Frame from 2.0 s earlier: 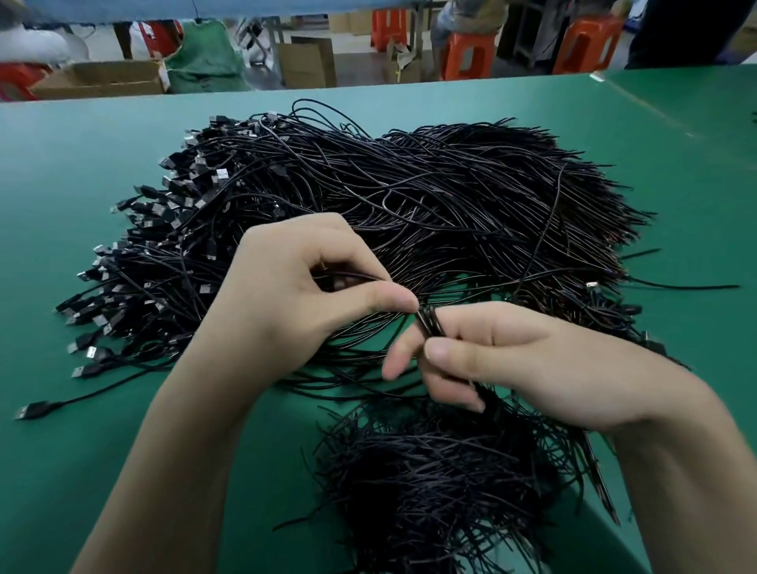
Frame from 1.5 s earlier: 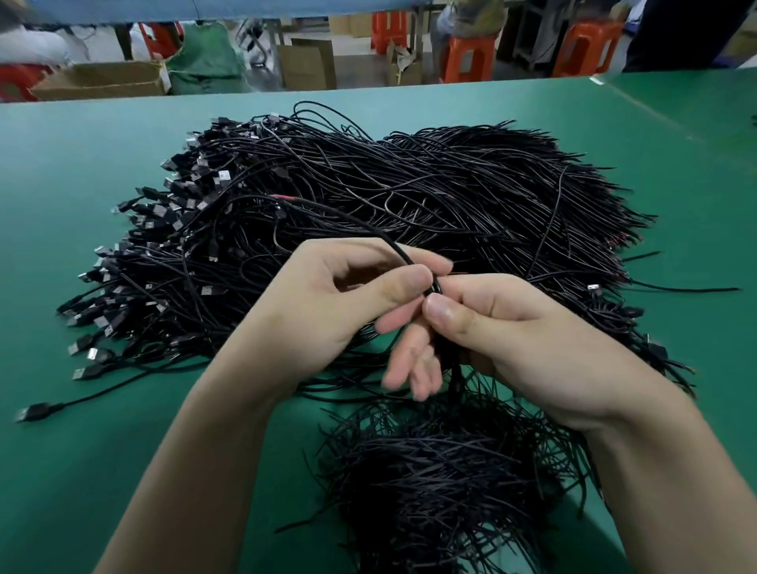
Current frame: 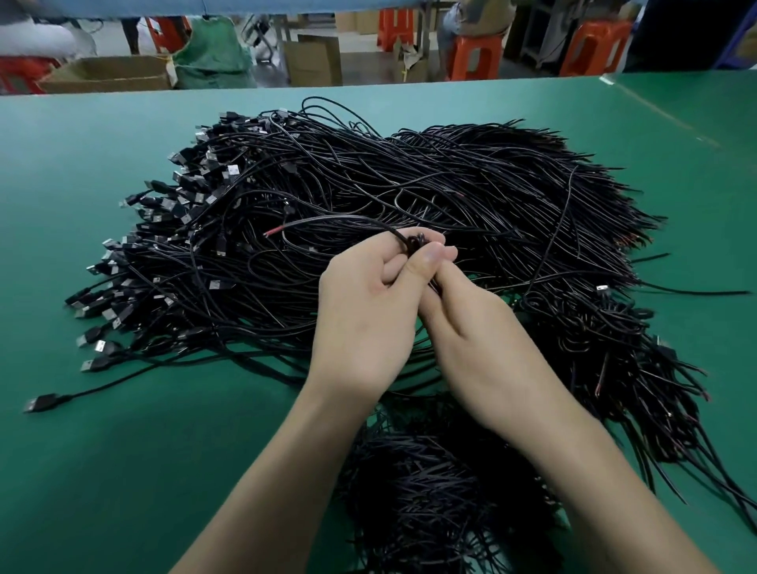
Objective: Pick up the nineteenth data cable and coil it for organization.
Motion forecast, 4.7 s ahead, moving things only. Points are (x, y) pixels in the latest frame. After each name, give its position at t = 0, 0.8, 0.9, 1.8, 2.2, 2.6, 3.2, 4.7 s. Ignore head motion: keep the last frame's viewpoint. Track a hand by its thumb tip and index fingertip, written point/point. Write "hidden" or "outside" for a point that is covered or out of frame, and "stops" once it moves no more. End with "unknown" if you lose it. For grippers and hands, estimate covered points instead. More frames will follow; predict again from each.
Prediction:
black USB data cable: (421, 254) (471, 236) (465, 239) (483, 220) (455, 233) (443, 240) (437, 263) (456, 249)
black twist tie: hidden hidden hidden (392, 262) (429, 245) (423, 238) (447, 252) (470, 258)
left hand: (434, 249)/(451, 246) (469, 422)/(467, 420) (475, 435)/(467, 426) (383, 281)/(369, 292) (423, 266)/(417, 277) (417, 250)/(404, 232) (433, 255)/(431, 219) (451, 266)/(463, 229)
right hand: (413, 275)/(403, 294) (478, 246)/(479, 291) (471, 248)/(474, 295) (486, 227)/(475, 279) (457, 240)/(449, 293) (446, 245)/(436, 296) (438, 259)/(414, 314) (468, 253)/(473, 253)

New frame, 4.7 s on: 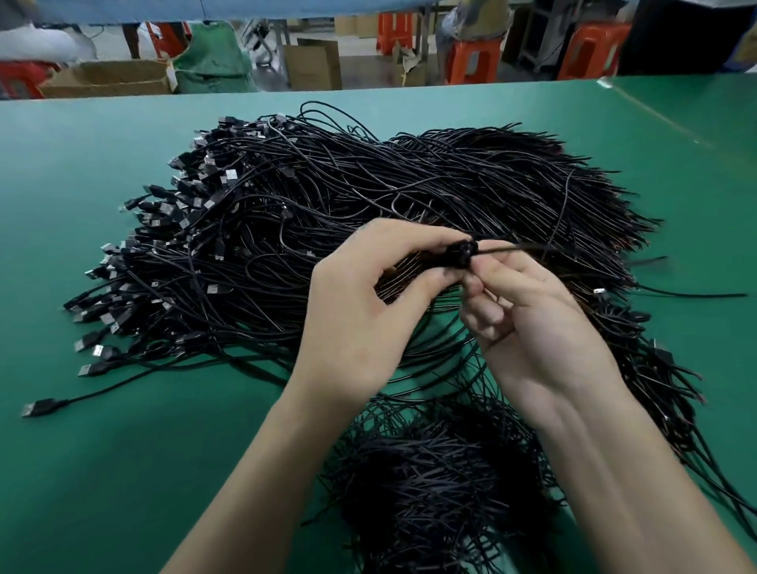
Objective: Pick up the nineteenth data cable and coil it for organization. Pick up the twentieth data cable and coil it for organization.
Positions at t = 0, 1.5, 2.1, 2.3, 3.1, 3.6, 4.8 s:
black USB data cable: (452, 254) (454, 275) (451, 263) (453, 263) (449, 248) (555, 292) (597, 324)
black twist tie: (466, 263) hidden (455, 268) (455, 271) (450, 256) hidden hidden
left hand: (447, 271)/(458, 235) (443, 283)/(464, 249) (458, 300)/(425, 230) (448, 302)/(449, 241) (444, 268)/(443, 243) (347, 234)/(360, 219) (445, 249)/(474, 220)
right hand: (464, 258)/(469, 258) (457, 268)/(475, 267) (459, 252)/(477, 265) (457, 262)/(476, 274) (459, 248)/(451, 262) (556, 295)/(579, 306) (479, 228)/(391, 251)

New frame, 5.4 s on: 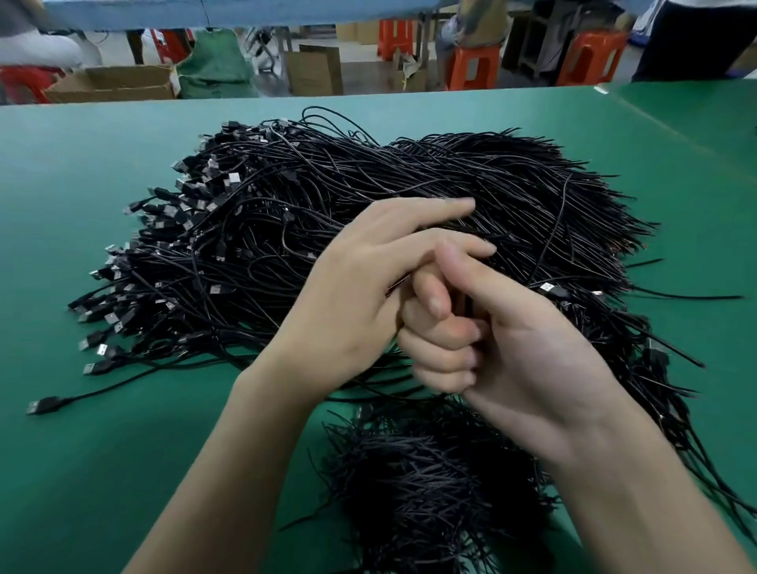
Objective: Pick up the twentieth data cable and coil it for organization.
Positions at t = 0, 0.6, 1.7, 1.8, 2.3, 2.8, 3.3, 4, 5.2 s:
black USB data cable: (466, 305) (431, 304) (513, 252) (530, 272) (493, 302) (491, 250) (451, 319) (421, 286) (510, 278)
left hand: (427, 276)/(470, 247) (278, 114)/(310, 118) (459, 294)/(489, 320) (472, 304)/(501, 320) (441, 261)/(474, 285) (462, 290)/(450, 298) (445, 302)/(453, 302) (404, 224)/(404, 254) (469, 284)/(455, 300)
right hand: (436, 243)/(441, 313) (393, 297)/(443, 360) (523, 195)/(480, 223) (568, 186)/(507, 208) (476, 238)/(462, 307) (461, 246)/(455, 303) (424, 324)/(440, 373) (433, 273)/(433, 272) (533, 214)/(509, 228)

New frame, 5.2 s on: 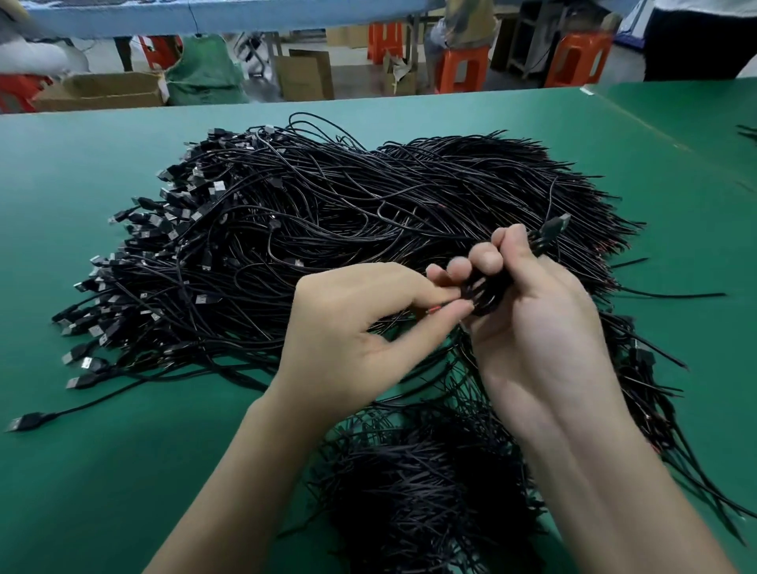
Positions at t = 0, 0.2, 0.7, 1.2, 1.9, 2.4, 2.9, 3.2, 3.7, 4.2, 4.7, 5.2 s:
black USB data cable: (491, 284) (508, 234) (432, 305) (422, 297) (408, 273) (434, 259) (443, 254) (447, 251) (439, 241) (433, 243) (418, 253) (406, 272)
black twist tie: hidden hidden hidden hidden hidden hidden hidden (417, 398) (413, 234) (410, 239) (414, 257) (420, 264)
left hand: (450, 290)/(437, 307) (371, 232)/(410, 258) (427, 280)/(467, 299) (412, 234)/(428, 252) (410, 250)/(429, 237) (427, 324)/(434, 331) (442, 446)/(426, 437) (421, 385)/(414, 390) (390, 229)/(394, 238) (411, 250)/(420, 242) (417, 261)/(399, 236) (417, 272)/(418, 242)
right hand: (512, 220)/(489, 234) (481, 225)/(469, 256) (406, 310)/(421, 355) (410, 280)/(394, 324) (415, 265)/(423, 322) (437, 269)/(445, 320) (446, 267)/(460, 317) (454, 264)/(456, 312) (438, 251)/(430, 301) (434, 250)/(427, 302) (417, 267)/(413, 320) (409, 272)/(411, 330)

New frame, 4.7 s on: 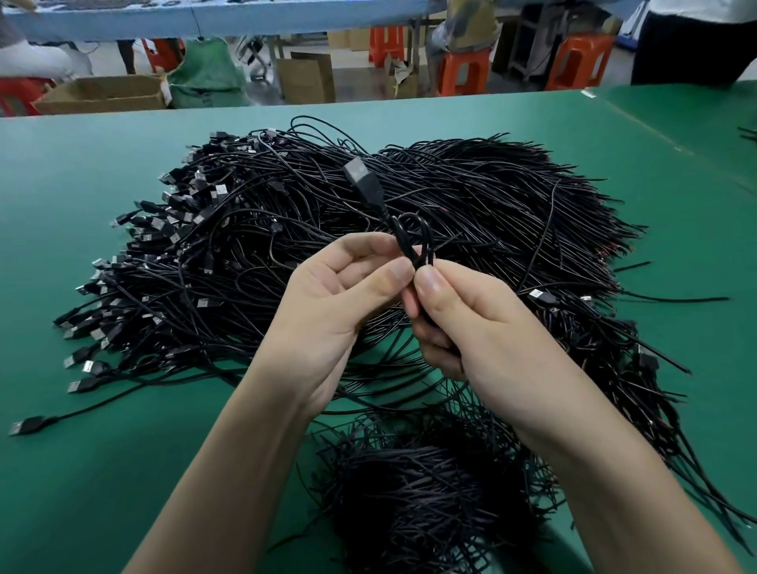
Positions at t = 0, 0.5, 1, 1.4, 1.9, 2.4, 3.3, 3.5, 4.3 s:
black USB data cable: (420, 258) (408, 278) (408, 291) (406, 314) (434, 273) (438, 267) (439, 283) (442, 286) (432, 276)
black twist tie: (416, 263) (423, 270) (420, 278) (411, 304) (456, 271) (440, 278) (444, 280) (447, 284) (436, 285)
left hand: (419, 266)/(401, 241) (419, 278)/(420, 248) (408, 278)/(429, 263) (410, 300)/(438, 309) (421, 279)/(443, 249) (437, 301)/(418, 237) (441, 308)/(431, 252) (441, 309)/(441, 248) (439, 303)/(423, 244)
right hand: (419, 273)/(415, 326) (411, 278)/(413, 336) (421, 279)/(431, 262) (415, 300)/(422, 298) (462, 264)/(475, 269) (444, 262)/(468, 273) (444, 265)/(465, 276) (449, 268)/(469, 278) (441, 270)/(458, 281)

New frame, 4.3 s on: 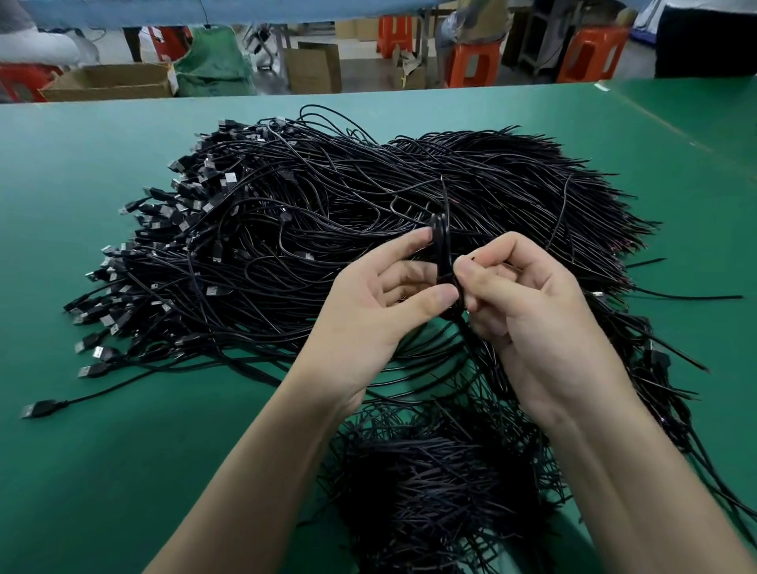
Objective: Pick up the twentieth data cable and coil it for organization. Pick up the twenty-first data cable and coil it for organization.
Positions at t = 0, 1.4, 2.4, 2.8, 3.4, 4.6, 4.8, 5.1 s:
black USB data cable: (445, 266) (561, 313) (576, 328) hidden hidden hidden hidden hidden
black USB data cable: hidden hidden (418, 264) (448, 282) (528, 243) (560, 249) (548, 214) (487, 318)
left hand: (451, 294)/(435, 235) (304, 273)/(315, 257) (388, 253)/(426, 239) (424, 262)/(433, 281) (473, 299)/(518, 331) (479, 309)/(507, 350) (467, 287)/(462, 314) (396, 203)/(367, 248)
right hand: (455, 260)/(473, 271) (549, 312)/(577, 303) (409, 268)/(426, 340) (429, 287)/(509, 382) (609, 155)/(563, 191) (588, 170)/(543, 193) (517, 215)/(477, 259) (471, 270)/(473, 375)

